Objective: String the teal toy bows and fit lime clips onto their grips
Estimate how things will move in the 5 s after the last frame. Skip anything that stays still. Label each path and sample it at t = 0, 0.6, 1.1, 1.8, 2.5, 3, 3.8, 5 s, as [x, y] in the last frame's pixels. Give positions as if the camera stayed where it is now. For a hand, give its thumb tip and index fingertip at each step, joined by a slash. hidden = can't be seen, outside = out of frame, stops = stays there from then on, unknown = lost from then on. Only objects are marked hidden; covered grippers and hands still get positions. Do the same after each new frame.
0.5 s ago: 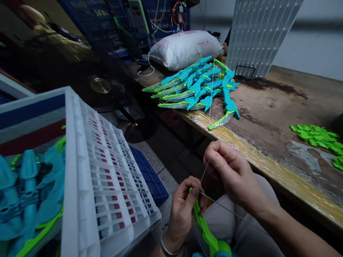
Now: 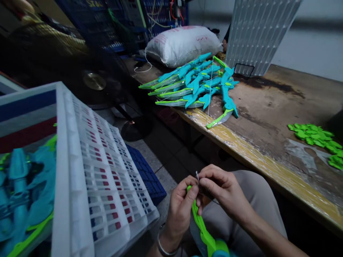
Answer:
teal and lime toy bow: [214, 247] [214, 248] [214, 249] [214, 249] [215, 251] [215, 251] outside outside
white bowstring: [198, 177] [200, 176] [201, 183] [263, 230] [283, 241] [289, 245] [310, 253] [310, 256]
right hand: [200, 180]/[198, 182] [201, 177]/[200, 178] [204, 176]/[198, 176] [200, 186]/[198, 189] [201, 186]/[201, 191] [201, 188]/[197, 193] [199, 189]/[203, 190] [201, 185]/[202, 190]

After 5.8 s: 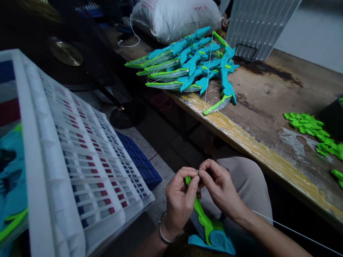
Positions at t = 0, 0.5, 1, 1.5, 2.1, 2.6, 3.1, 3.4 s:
teal and lime toy bow: [218, 238] [220, 239] [220, 238] [220, 238] [221, 238] [226, 211] [210, 61] [200, 60]
white bowstring: [284, 226] [202, 178] [214, 186] [305, 234] [197, 174] [219, 90] [240, 6] hidden
left hand: [198, 177]/[198, 179] [200, 176]/[201, 180] [199, 171]/[198, 176] [198, 171]/[198, 177] [198, 172]/[198, 178] [202, 146]/[201, 152] [131, 68]/[129, 62] [129, 44]/[137, 48]
right hand: [198, 170]/[202, 177] [203, 175]/[203, 179] [202, 165]/[206, 171] [200, 175]/[199, 174] [201, 173]/[202, 178] [211, 154]/[209, 160] [212, 173]/[209, 170] [223, 120]/[215, 109]

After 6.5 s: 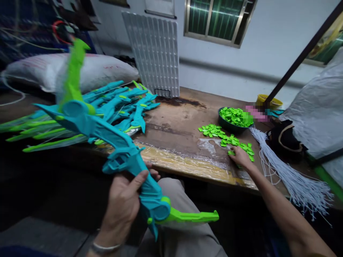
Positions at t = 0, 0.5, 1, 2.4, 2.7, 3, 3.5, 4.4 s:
teal and lime toy bow: [128, 158] [144, 189] [126, 190] [103, 188] [110, 184] [111, 184] [109, 203] [122, 214]
small lime clip: [231, 152] [191, 155] [124, 197] [94, 195] [100, 189] [101, 189] [107, 214] [120, 224]
left hand: [154, 169]/[148, 166] [149, 194]/[152, 191] [129, 198]/[133, 187] [116, 196]/[132, 186] [115, 190]/[140, 176] [113, 187]/[137, 179] [108, 216]/[131, 200] [117, 223]/[140, 211]
right hand: [228, 152]/[230, 150] [191, 159]/[191, 152] [127, 198]/[119, 198] [107, 204]/[89, 197] [112, 199]/[104, 189] [119, 193]/[103, 190] [91, 234]/[124, 185] [102, 242]/[128, 200]

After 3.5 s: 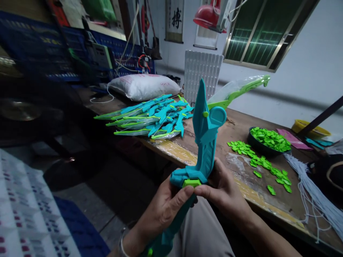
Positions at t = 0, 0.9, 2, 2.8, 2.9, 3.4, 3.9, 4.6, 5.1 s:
teal and lime toy bow: [192, 177] [196, 188] [160, 168] [161, 189] [161, 192] [161, 188] [170, 186] [179, 189] [182, 188]
small lime clip: [191, 183] [195, 194] hidden hidden hidden hidden hidden hidden hidden
small lime clip: hidden hidden [241, 172] [161, 197] [164, 193] [163, 192] [173, 190] [188, 191] [188, 191]
left hand: [193, 185]/[197, 182] [195, 193]/[201, 193] [151, 160]/[170, 162] unknown
right hand: [193, 189]/[199, 169] [196, 197]/[197, 181] [243, 172]/[238, 170] [167, 197]/[165, 193] [169, 193]/[167, 191] [167, 190]/[166, 189] [177, 186]/[178, 190] [184, 193]/[180, 178] [194, 192]/[190, 187]

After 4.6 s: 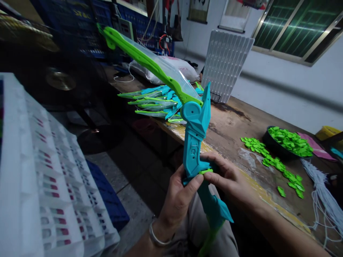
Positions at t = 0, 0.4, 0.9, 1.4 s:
left hand: [201, 174]/[202, 165] [207, 175]/[206, 162] [208, 174]/[206, 160] [208, 170]/[209, 161]
right hand: [204, 173]/[199, 159] [212, 174]/[209, 169] [211, 171]/[207, 169] [208, 175]/[208, 155]

